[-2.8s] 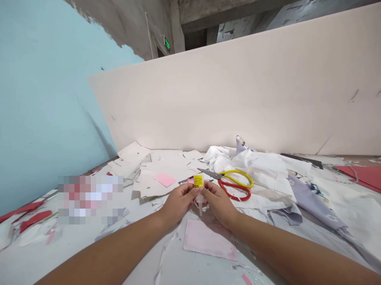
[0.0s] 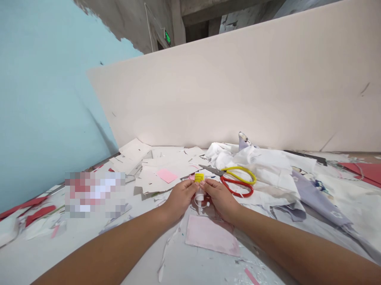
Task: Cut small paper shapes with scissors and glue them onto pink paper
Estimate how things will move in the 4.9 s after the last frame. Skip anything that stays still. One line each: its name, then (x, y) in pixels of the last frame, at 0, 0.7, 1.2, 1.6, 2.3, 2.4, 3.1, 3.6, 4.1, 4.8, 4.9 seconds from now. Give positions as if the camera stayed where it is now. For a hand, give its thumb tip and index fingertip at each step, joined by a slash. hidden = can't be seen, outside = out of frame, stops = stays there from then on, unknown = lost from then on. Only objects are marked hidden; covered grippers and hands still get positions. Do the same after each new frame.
small glue bottle with yellow label: (199, 189) (199, 190) (199, 187) (198, 187) (199, 189) (199, 189) (199, 189) (200, 185) (200, 183) stops
left hand: (199, 184)/(200, 191) (199, 184)/(199, 191) (198, 177)/(202, 185) (198, 176)/(202, 187) (202, 180)/(203, 187) (202, 180)/(203, 188) (201, 181)/(202, 189) (202, 177)/(203, 186) (202, 176)/(203, 186) (201, 174)/(200, 183) (201, 173)/(200, 183)
right hand: (198, 181)/(197, 188) (199, 182)/(201, 190) (199, 179)/(197, 178) (196, 178)/(197, 187) (198, 179)/(200, 188) (198, 179)/(200, 188) (198, 179)/(200, 188) (199, 177)/(200, 186) (199, 176)/(200, 185) (198, 174)/(198, 181) (198, 173)/(199, 181)

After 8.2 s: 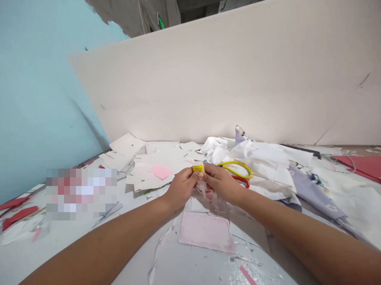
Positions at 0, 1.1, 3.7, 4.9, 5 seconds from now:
small glue bottle with yellow label: (200, 179) (201, 180) (213, 163) (216, 168) (216, 168)
left hand: (200, 171)/(201, 179) (201, 173)/(203, 180) (195, 178)/(196, 178) (192, 198)/(189, 207) (192, 198)/(189, 207)
right hand: (199, 173)/(201, 181) (199, 175)/(204, 184) (215, 154)/(211, 152) (216, 168)/(217, 163) (217, 168)/(217, 163)

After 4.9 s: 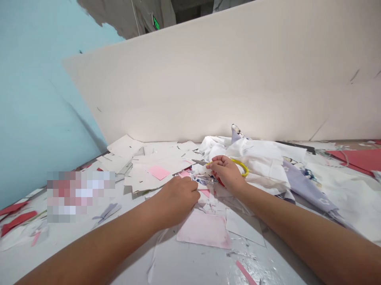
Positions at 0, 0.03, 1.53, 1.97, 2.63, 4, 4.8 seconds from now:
small glue bottle with yellow label: (213, 167) (213, 167) (204, 169) (198, 179) (195, 184) stops
left hand: (189, 197)/(186, 206) (188, 197)/(186, 206) (185, 192)/(181, 203) (179, 186)/(173, 198) (174, 187)/(168, 201) (175, 206)/(164, 221) (182, 224)/(177, 233)
right hand: (213, 167)/(213, 162) (213, 167)/(213, 162) (204, 174)/(204, 166) (198, 184)/(196, 173) (206, 185)/(200, 157) (240, 184)/(240, 188) (230, 244)/(220, 252)

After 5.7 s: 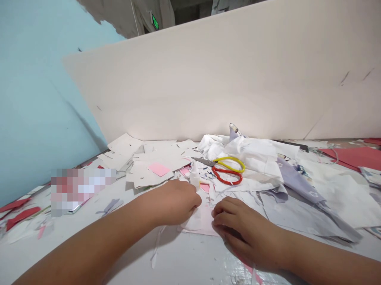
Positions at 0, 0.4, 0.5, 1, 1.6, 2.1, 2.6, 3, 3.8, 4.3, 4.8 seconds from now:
left hand: (189, 204)/(184, 214) (187, 206)/(185, 214) (187, 206)/(185, 213) (190, 206)/(187, 212) (184, 225)/(174, 222) (185, 223)/(172, 219) (184, 222)/(175, 220) (186, 219)/(175, 219) (196, 219)/(186, 222) (200, 218)/(188, 219) (201, 209)/(189, 214)

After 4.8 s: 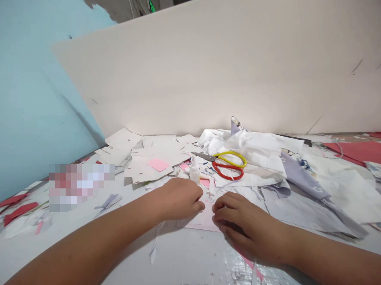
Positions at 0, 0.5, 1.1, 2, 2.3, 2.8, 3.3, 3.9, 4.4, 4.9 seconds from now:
pale pink paper rectangle: (204, 215) (204, 215) (204, 215) (204, 215) (204, 215) (201, 212) (205, 204) stops
left hand: (202, 205)/(189, 209) (201, 199)/(188, 204) (190, 205)/(187, 209) (191, 216)/(180, 216) (191, 234)/(172, 227) (175, 249)/(167, 231) (180, 196)/(178, 203) (180, 204)/(185, 209) (180, 207)/(185, 210) (178, 210)/(186, 208)
right hand: (226, 224)/(219, 231) (226, 224)/(220, 232) (226, 224)/(220, 232) (226, 224)/(218, 230) (226, 224)/(219, 231) (228, 224)/(221, 230) (228, 210)/(222, 217) (228, 211)/(222, 217) (234, 209)/(225, 206) (233, 210)/(226, 202)

